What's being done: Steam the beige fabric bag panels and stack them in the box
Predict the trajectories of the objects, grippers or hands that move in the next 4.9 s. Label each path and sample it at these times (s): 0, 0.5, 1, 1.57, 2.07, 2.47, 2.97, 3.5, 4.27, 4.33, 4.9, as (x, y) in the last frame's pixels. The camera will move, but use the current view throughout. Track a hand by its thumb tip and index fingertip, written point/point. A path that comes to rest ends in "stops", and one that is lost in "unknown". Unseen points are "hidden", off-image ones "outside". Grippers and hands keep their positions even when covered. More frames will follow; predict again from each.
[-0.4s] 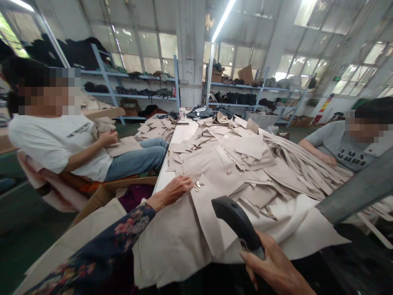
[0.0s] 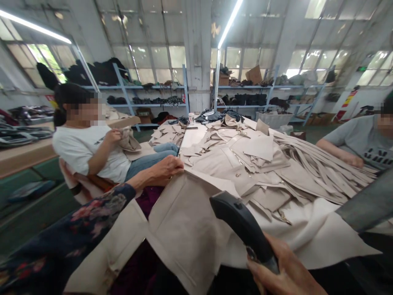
black handheld steamer nozzle: (244, 225) (206, 216) (206, 220) (243, 199) (270, 193) (279, 204) (282, 213) (263, 227) (258, 227) (263, 221) (281, 193)
beige fabric bag panel with gold clasp: (190, 225) (193, 238) (195, 243) (202, 239) (200, 182) (198, 137) (219, 176) (221, 179) (223, 177) (224, 177) (220, 178)
left hand: (185, 172)/(178, 177) (180, 193)/(178, 198) (183, 200)/(181, 203) (176, 202)/(175, 204) unknown
right hand: (247, 261)/(249, 257) (212, 251)/(209, 243) (211, 253)/(209, 244) (243, 221)/(247, 223) (264, 212)/(269, 216) (275, 229)/(282, 238) (281, 243)/(287, 248) (268, 256)/(269, 253) (265, 252)/(266, 250) (267, 248)/(269, 246) (277, 206)/(282, 212)

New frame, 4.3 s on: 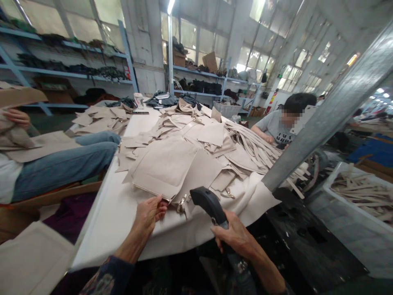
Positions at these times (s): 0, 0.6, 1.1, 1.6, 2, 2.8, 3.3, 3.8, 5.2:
black handheld steamer nozzle: (210, 204) (226, 175) (228, 185) (203, 180) (223, 174) (219, 222) (180, 225) (184, 224) (202, 204)
beige fabric bag panel with gold clasp: (172, 168) (168, 170) (166, 176) (159, 184) (157, 184) (125, 194) (121, 195) (117, 195) (111, 209)
left hand: (164, 195)/(165, 199) (164, 195)/(163, 200) (148, 183)/(148, 183) (144, 193)/(142, 191) (134, 185)/(135, 183) (125, 209)/(139, 193) (122, 214)/(137, 195) (124, 214)/(138, 196) (124, 227)/(137, 212)
right hand: (213, 228)/(215, 226) (223, 187)/(226, 191) (225, 203)/(230, 208) (203, 195)/(206, 196) (218, 189)/(224, 194) (222, 256)/(227, 255) (188, 255)/(189, 250) (192, 255)/(194, 249) (201, 229)/(209, 229)

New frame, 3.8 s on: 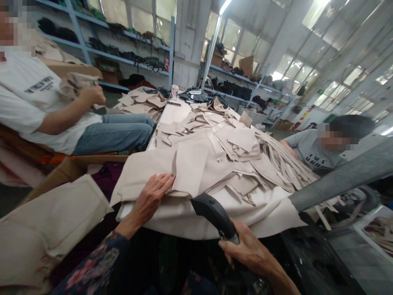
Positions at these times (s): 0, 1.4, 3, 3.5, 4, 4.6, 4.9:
black handheld steamer nozzle: (216, 214) (237, 201) (237, 210) (218, 196) (239, 188) (228, 158) (236, 162)
beige fabric bag panel with gold clasp: (161, 172) (154, 184) (196, 240) (152, 208) (131, 193) stops
beige fabric bag panel with small metal fitting: (215, 164) (215, 164) (215, 164) (215, 164) (215, 164) (207, 160) (202, 160)
left hand: (162, 189)/(174, 178) (161, 201)/(173, 191) (201, 162)/(199, 166) unknown
right hand: (222, 243)/(224, 239) (235, 223)/(240, 227) (243, 247)/(241, 239) (222, 226)/(220, 217) (239, 206)/(238, 203) (228, 170)/(229, 170) (234, 177)/(235, 176)

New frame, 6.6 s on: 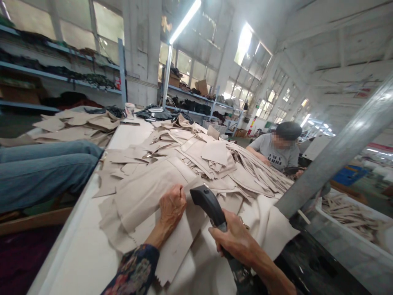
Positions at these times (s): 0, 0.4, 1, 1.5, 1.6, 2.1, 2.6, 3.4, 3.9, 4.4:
black handheld steamer nozzle: (209, 204) (223, 194) (237, 200) (231, 202) (239, 203) (204, 272) (235, 227) (232, 240) (216, 215) (200, 224)
beige fabric bag panel with small metal fitting: (163, 205) (159, 206) (160, 208) (170, 204) (167, 207) (163, 221) (158, 221) (190, 284) hidden hidden
left hand: (182, 189)/(183, 192) (182, 188)/(183, 192) (181, 188)/(182, 192) (180, 191)/(181, 192) (180, 190)/(181, 192) (163, 206)/(165, 213) (172, 207)/(169, 204) (186, 204)/(184, 190) (162, 230)/(161, 210) (125, 222)/(126, 202)
right hand: (213, 229)/(214, 227) (223, 214)/(226, 213) (238, 222)/(241, 222) (231, 224)/(235, 226) (236, 226)/(242, 231) outside (239, 262)/(245, 264) (243, 286)/(244, 281) (218, 264)/(222, 259) (201, 271)/(207, 268)

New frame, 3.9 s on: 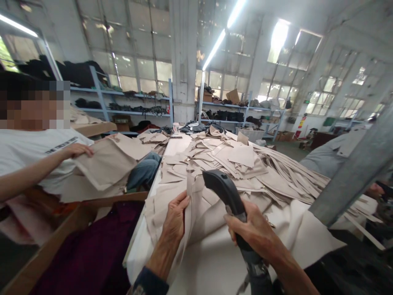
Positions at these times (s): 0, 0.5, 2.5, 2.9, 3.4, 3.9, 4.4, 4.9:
black handheld steamer nozzle: (225, 190) (215, 194) (276, 202) (208, 207) (176, 192) (214, 198) (212, 198) (194, 195)
beige fabric bag panel with small metal fitting: (184, 209) (181, 210) (189, 250) (181, 260) (178, 250) (182, 245) (191, 239) (189, 248)
left hand: (194, 196)/(195, 188) (177, 188)/(177, 180) (158, 279)/(157, 270) (133, 267)/(133, 263) (150, 240)/(155, 235) (168, 200)/(170, 201) (185, 202)/(183, 209) (186, 207)/(188, 215)
right hand: (225, 217)/(228, 216) (215, 219)/(218, 219) (271, 230)/(287, 250) (215, 229)/(219, 233) (182, 206)/(187, 207) (217, 217)/(222, 218) (217, 218)/(221, 218) (200, 215)/(204, 215)

